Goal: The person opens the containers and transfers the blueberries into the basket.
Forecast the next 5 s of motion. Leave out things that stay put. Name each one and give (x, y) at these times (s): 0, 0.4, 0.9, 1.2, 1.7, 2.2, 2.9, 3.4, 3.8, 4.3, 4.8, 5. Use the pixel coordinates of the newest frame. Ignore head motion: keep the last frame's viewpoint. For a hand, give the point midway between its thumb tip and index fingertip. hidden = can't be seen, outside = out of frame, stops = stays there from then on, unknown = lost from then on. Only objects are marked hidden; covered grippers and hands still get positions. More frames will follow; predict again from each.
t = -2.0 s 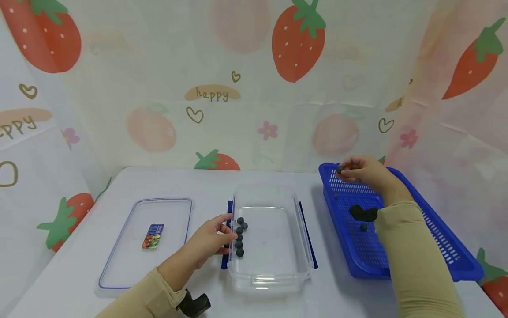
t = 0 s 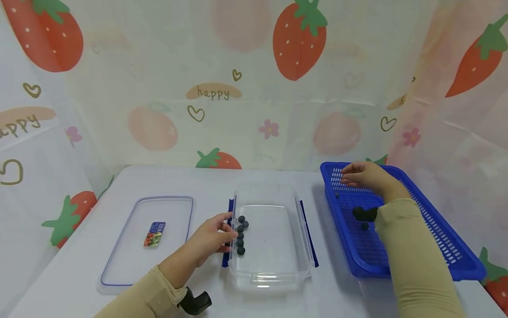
blueberry: (241, 219) (241, 219) (241, 219) (241, 219) (241, 219) (241, 219) (241, 218) (241, 212) (240, 211) (240, 209) (243, 204) (244, 197)
right hand: (334, 174) (315, 168) (280, 171) (261, 177) (243, 190) (242, 206) (242, 210) (240, 209) (239, 208) (239, 207) (241, 201) (243, 195)

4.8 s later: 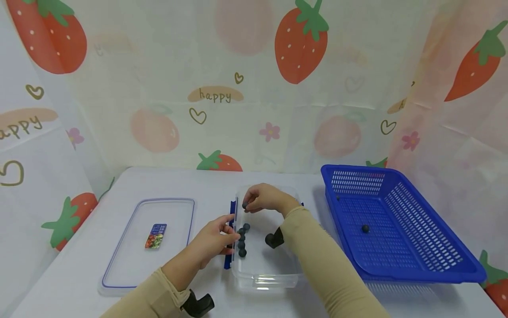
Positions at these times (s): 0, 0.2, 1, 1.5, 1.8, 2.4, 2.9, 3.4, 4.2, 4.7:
blueberry: (245, 206) (245, 199) (277, 179) (331, 175) (348, 188) (354, 199) (355, 201) (356, 223) stops
right hand: (243, 204) (244, 197) (272, 179) (320, 177) (337, 187) (342, 198) (344, 199) (344, 191) (317, 169) (280, 175)

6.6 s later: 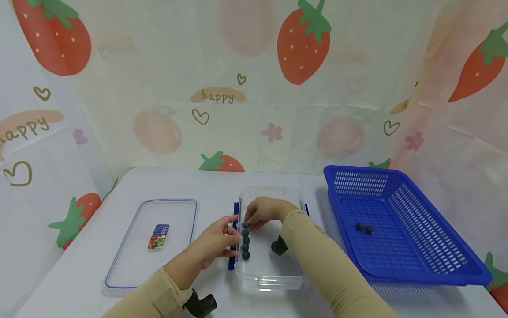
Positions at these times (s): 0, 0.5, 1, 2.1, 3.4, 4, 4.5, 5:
blueberry: (246, 224) (245, 217) (245, 213) (279, 178) (358, 192) (362, 206) hidden hidden
right hand: (245, 218) (244, 213) (244, 208) (275, 179) (348, 192) (352, 203) (352, 200) (331, 181)

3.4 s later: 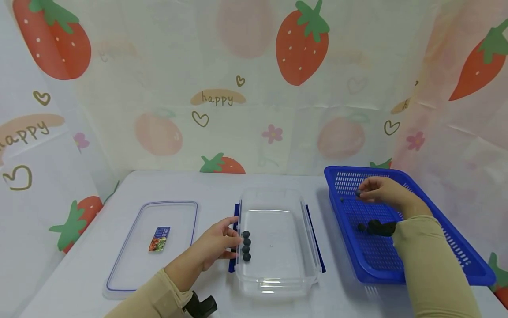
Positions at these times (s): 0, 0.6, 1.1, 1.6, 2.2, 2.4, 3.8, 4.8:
blueberry: (359, 193) (363, 206) hidden hidden hidden hidden hidden hidden
blueberry: (246, 234) (246, 234) (246, 234) (246, 234) (246, 234) (246, 234) (246, 232) (245, 223)
right hand: (349, 192) (354, 204) (353, 200) (332, 182) (279, 189) (266, 192) (244, 222) (244, 218)

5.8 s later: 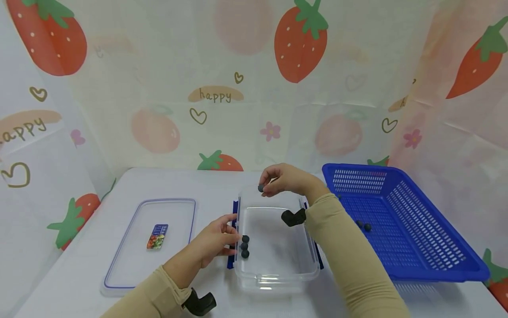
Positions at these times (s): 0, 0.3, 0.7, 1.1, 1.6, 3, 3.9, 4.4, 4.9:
blueberry: (261, 187) (287, 179) (323, 181) (345, 188) (349, 200) (350, 225) stops
right hand: (259, 186) (283, 178) (316, 180) (336, 187) (341, 198) (315, 175) (250, 193) (244, 204) (243, 216)

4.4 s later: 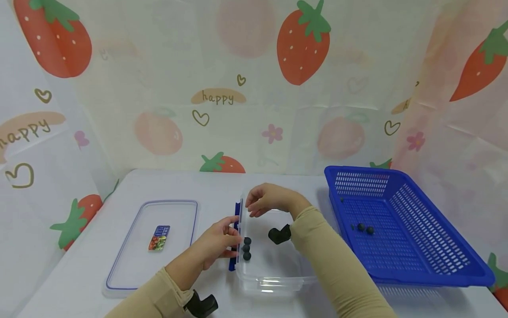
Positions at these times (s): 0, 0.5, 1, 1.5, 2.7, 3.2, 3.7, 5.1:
blueberry: (248, 241) (248, 241) (248, 241) (247, 239) (247, 226) (251, 206) (277, 188) (354, 199)
right hand: (246, 205) (245, 218) (245, 227) (244, 227) (246, 220) (250, 203) (273, 186) (344, 196)

